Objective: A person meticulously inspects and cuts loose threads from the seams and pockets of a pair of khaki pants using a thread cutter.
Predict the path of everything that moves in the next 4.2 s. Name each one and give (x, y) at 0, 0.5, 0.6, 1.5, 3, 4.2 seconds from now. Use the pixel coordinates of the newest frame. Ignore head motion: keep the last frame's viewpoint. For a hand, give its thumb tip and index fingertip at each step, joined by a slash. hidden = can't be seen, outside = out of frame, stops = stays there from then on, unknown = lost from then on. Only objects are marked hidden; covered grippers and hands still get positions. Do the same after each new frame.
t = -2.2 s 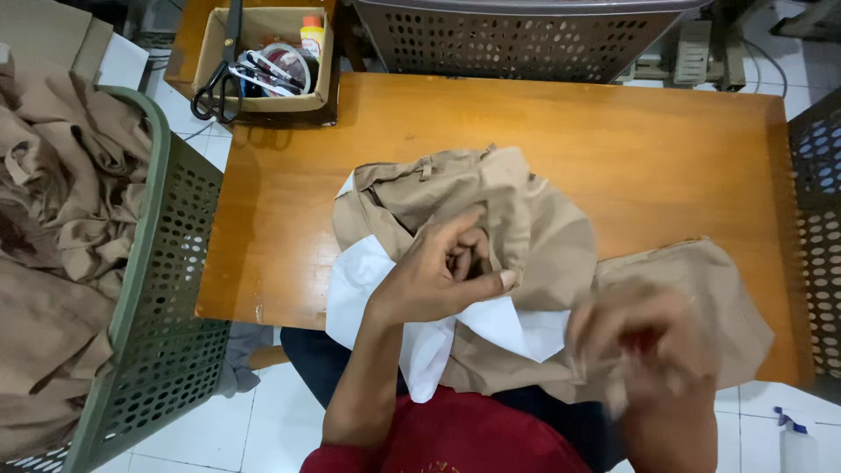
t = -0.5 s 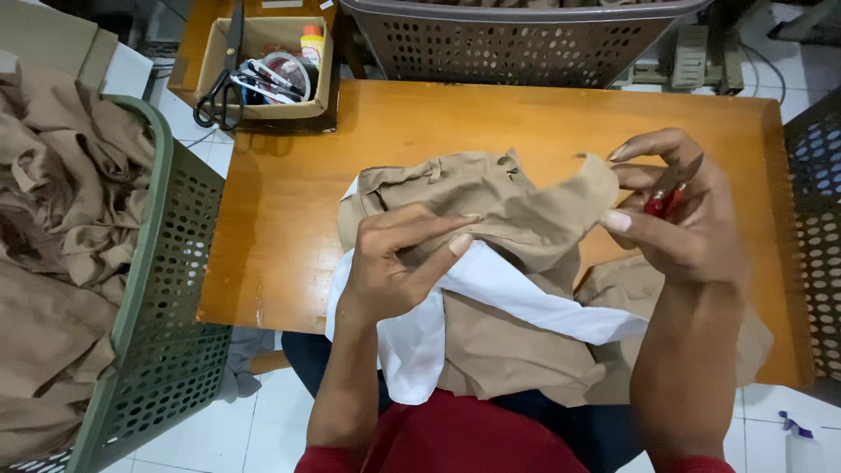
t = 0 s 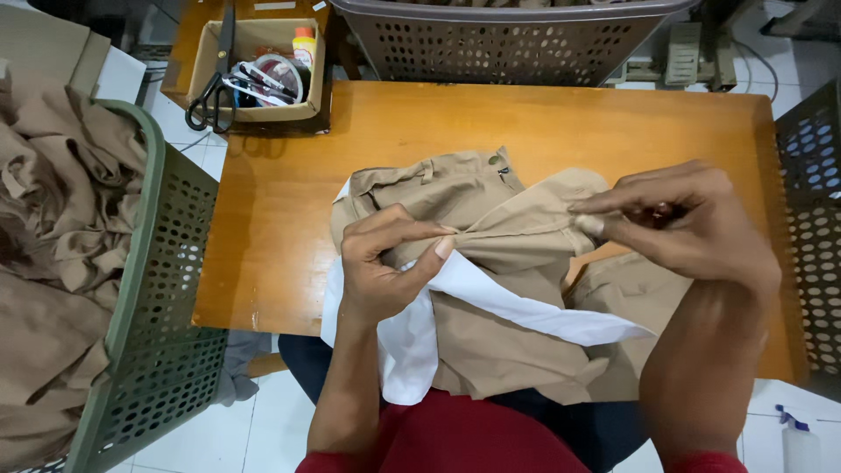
khaki pants with white pockets: (499, 269) (498, 269) (497, 269) (494, 268) (477, 268) (547, 149)
red thread cutter: (653, 212) (634, 230) (630, 230) (614, 213) (542, 202) (758, 75)
left hand: (448, 238)/(446, 230) (448, 238)/(446, 232) (446, 238)/(444, 230) (443, 243)/(435, 217) (376, 203)/(345, 175) (383, 185)/(358, 170)
right hand: (586, 226)/(577, 208) (579, 255)/(567, 220) (583, 238)/(574, 220) (560, 203)/(560, 205) (502, 239)/(498, 196) (665, 52)/(681, 69)

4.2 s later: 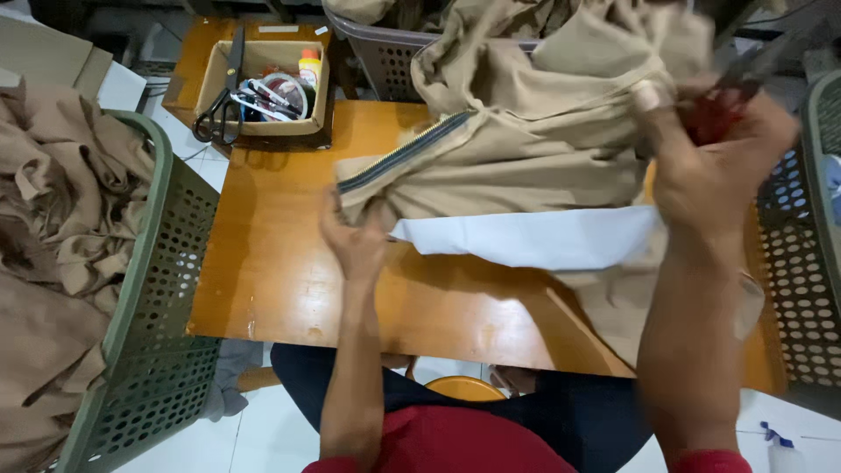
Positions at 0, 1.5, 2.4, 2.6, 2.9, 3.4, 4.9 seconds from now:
khaki pants with white pockets: (539, 164) (529, 222) (536, 225) (539, 226) (537, 226) (541, 234) (535, 230)
red thread cutter: (723, 102) (620, 279) (567, 317) (570, 323) (574, 315) (579, 304) (588, 308)
left hand: (384, 196)/(361, 181) (466, 256)/(464, 240) (506, 293)/(502, 276) (512, 296)/(508, 278) (520, 306)/(516, 289) (496, 299)/(502, 283) (515, 319)/(504, 298)
right hand: (643, 80)/(657, 96) (579, 251)/(591, 261) (525, 281)/(526, 281) (529, 282)/(531, 284) (539, 295)/(537, 288) (542, 292)/(524, 271) (542, 292)/(551, 289)

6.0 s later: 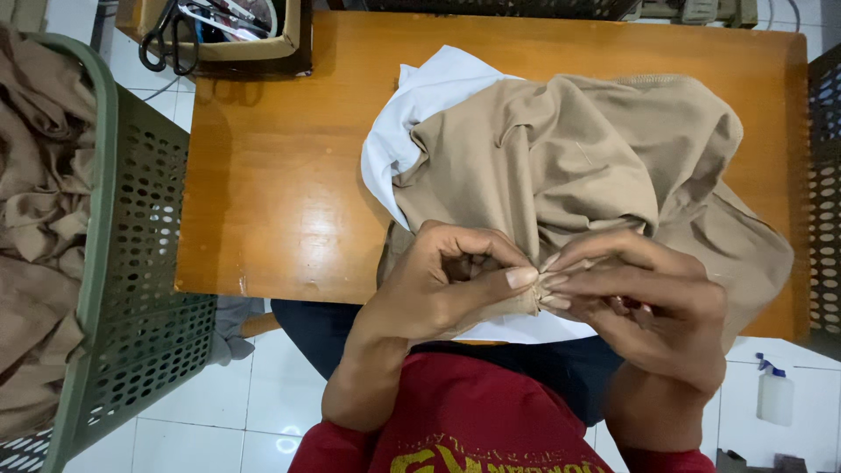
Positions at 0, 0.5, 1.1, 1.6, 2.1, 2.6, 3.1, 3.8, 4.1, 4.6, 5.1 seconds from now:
red thread cutter: (611, 301) (610, 302) (603, 301) (592, 281) (591, 280) (589, 278) (618, 322) (578, 304) stops
left hand: (531, 275)/(534, 283) (530, 271)/(533, 281) (534, 265)/(535, 278) (534, 267)/(534, 281) (534, 266)/(536, 276) (534, 263)/(536, 274) (530, 248)/(530, 260) (553, 272)/(547, 282) (555, 273)/(543, 285) (554, 276)/(543, 286) (553, 273)/(550, 285)
right hand: (549, 308)/(555, 283) (566, 298)/(556, 293) (588, 303)/(584, 265) (588, 284)/(577, 265) (581, 289)/(573, 270) (584, 281)/(576, 268) (589, 299)/(605, 279) (580, 306)/(590, 291) (583, 310)/(591, 297) (575, 316)/(583, 298) (573, 312)/(585, 297)

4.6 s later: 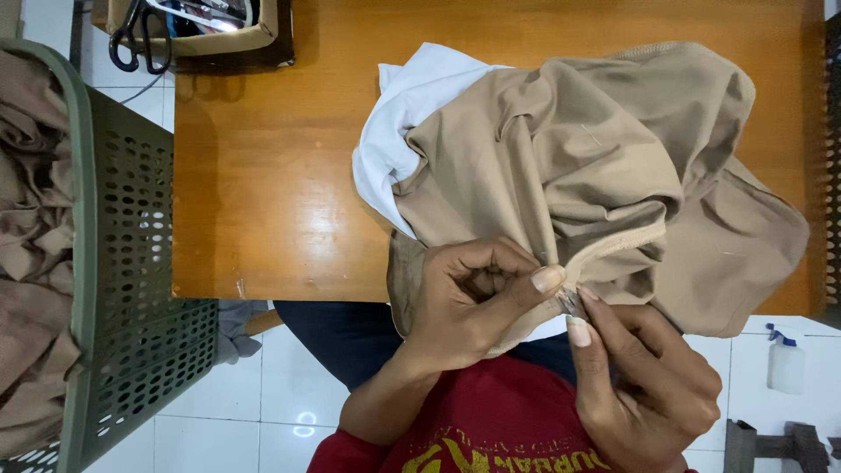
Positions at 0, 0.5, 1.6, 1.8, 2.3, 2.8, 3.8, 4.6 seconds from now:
red thread cutter: (577, 307) (577, 306) (583, 313) (584, 317) (597, 334) (592, 290) (592, 312) (576, 304)
left hand: (555, 276)/(544, 286) (554, 273)/(552, 285) (551, 269)/(549, 287) (550, 271)/(547, 289) (552, 270)/(544, 291) (531, 290)/(522, 286) (523, 286)/(529, 277) (556, 316)/(545, 291)
right hand: (579, 314)/(587, 295) (576, 310)/(590, 295) (574, 309)/(594, 295) (572, 312)/(591, 298) (580, 320)/(596, 301) (541, 289)/(530, 245) (572, 313)/(587, 281) (581, 308)/(588, 291)

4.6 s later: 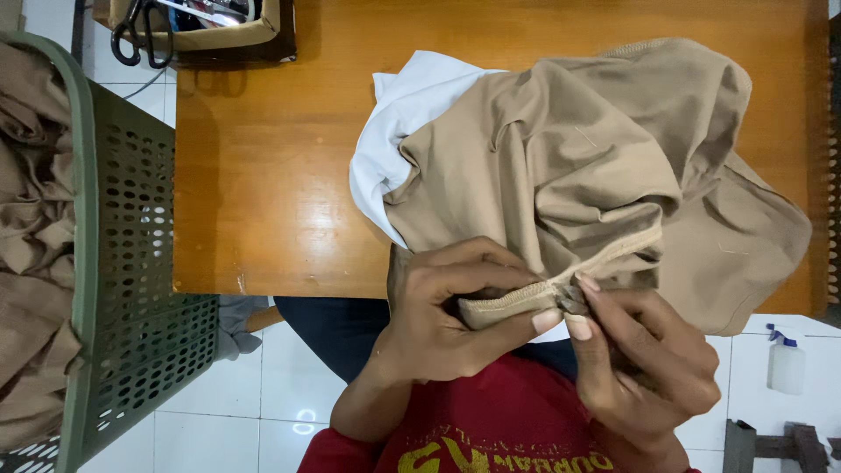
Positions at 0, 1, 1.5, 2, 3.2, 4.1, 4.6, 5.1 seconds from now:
khaki pants with white pockets: (572, 175) (567, 173) (569, 172) (566, 174) (556, 190) (553, 188) (548, 192) (545, 205)
red thread cutter: (577, 301) (569, 305) (572, 306) (574, 304) (580, 302) (571, 302) (666, 282) (661, 224)
left hand: (557, 313)/(545, 287) (548, 312)/(546, 287) (548, 311)/(547, 287) (549, 310)/(544, 287) (538, 322)/(546, 296) (547, 325)/(552, 300) (525, 305)/(528, 285) (487, 295)/(482, 264)
right hand: (581, 305)/(588, 288) (578, 302)/(581, 291) (577, 300)/(582, 292) (580, 294)/(582, 286) (596, 304)/(617, 322) (605, 319)/(605, 319) (635, 289)/(646, 227) (613, 253)/(611, 193)

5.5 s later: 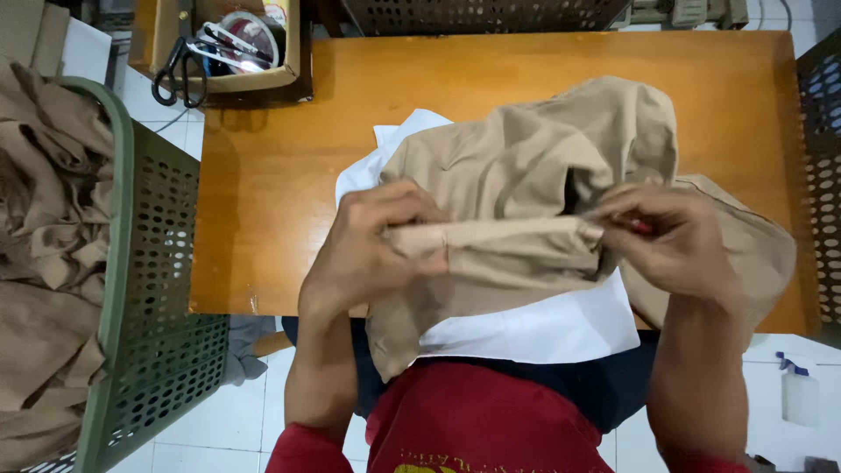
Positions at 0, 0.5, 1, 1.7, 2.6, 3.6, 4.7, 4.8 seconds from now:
khaki pants with white pockets: (532, 230) (544, 139) (540, 190) (540, 192) (544, 193) (547, 191) (542, 199) (539, 198)
red thread cutter: (633, 225) (613, 177) (590, 125) (566, 215) (616, 220) (604, 283) (606, 270) (611, 265)
left hand: (446, 251)/(443, 231) outside (522, 179)/(525, 156) (500, 222)/(498, 212) (533, 235)/(524, 232) (548, 241)/(548, 239) (494, 240)/(489, 238) (510, 308)/(496, 324)
right hand: (589, 233)/(586, 219) (688, 7)/(701, 0) (547, 131)/(548, 128) (520, 222)/(542, 180) (576, 202)/(579, 192) (581, 226)/(581, 226) (572, 230)/(578, 226) (575, 230)/(576, 236)

